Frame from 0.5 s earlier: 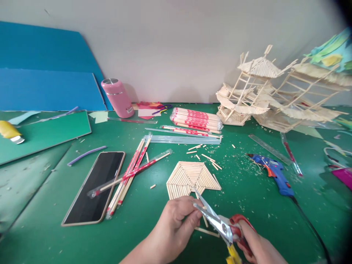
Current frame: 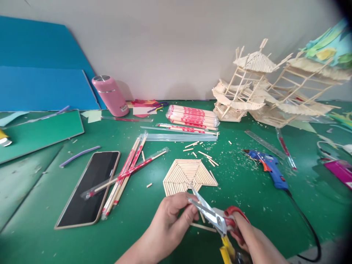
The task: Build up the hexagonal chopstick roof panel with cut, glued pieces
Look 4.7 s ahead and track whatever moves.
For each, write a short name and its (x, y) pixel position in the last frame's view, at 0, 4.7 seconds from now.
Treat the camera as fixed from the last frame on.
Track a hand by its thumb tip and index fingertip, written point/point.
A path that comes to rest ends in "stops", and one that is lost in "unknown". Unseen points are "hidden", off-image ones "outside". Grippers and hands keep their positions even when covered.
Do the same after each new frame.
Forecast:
right hand: (230, 255)/(219, 217) (223, 246)/(213, 223)

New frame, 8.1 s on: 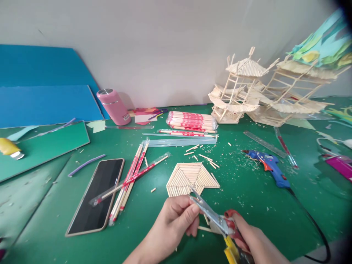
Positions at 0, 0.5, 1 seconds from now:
scissors with red and yellow handles: (225, 229) (227, 231) (237, 223)
left hand: (201, 205)/(203, 224) (199, 212)/(205, 225) (197, 207)/(203, 222)
right hand: (234, 249)/(218, 222) (230, 242)/(217, 221) (235, 239)/(225, 214)

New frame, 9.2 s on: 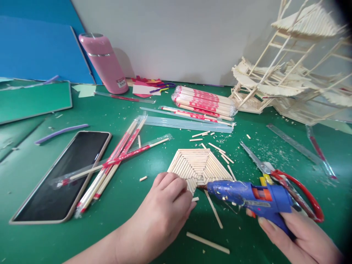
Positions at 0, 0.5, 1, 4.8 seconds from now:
blue hot glue gun: (257, 198) (259, 199) (260, 200) (284, 163)

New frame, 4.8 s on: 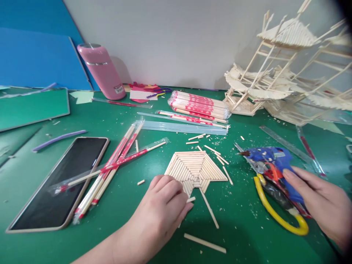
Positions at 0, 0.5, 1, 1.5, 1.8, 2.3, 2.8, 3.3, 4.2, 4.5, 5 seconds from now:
short cut chopstick piece: (191, 199) (194, 201) (198, 196) (198, 186) (197, 186) (197, 189) (196, 188) (200, 188) stops
left hand: (189, 201)/(193, 204) (190, 202)/(193, 207) (190, 200)/(195, 203) (188, 198)/(194, 201) (188, 198)/(193, 201) (188, 199)/(193, 203) (189, 198)/(194, 200) (193, 188)/(194, 195) (191, 189)/(194, 193) (191, 189)/(194, 193) (192, 191)/(196, 196)
right hand: (283, 176)/(277, 173) (224, 203)/(215, 199) (208, 198)/(201, 199) (208, 190)/(201, 190) (207, 189)/(201, 191) (208, 189)/(199, 193) (206, 189)/(202, 192) (210, 194)/(204, 193) (210, 196)/(202, 199) (215, 190)/(211, 184) (207, 188)/(207, 188)

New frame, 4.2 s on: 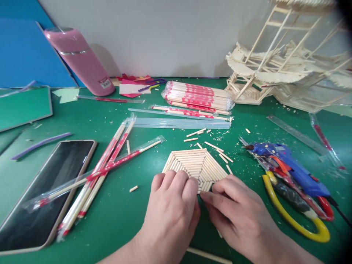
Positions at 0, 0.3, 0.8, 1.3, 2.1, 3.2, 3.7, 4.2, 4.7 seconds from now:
left hand: (191, 194)/(194, 198) (191, 194)/(194, 199) (191, 196)/(196, 201) (190, 194)/(197, 197) (190, 192)/(198, 193) (187, 194)/(195, 188) (120, 194)/(129, 190) (136, 201)/(137, 200) (158, 222)/(164, 225)
right hand: (213, 203)/(204, 205) (218, 196)/(213, 190) (209, 192)/(208, 193) (208, 192)/(211, 201) (208, 193)/(212, 202) (234, 183)/(232, 182) (276, 175)/(273, 165) (252, 193)/(246, 193) (210, 244)/(215, 254)

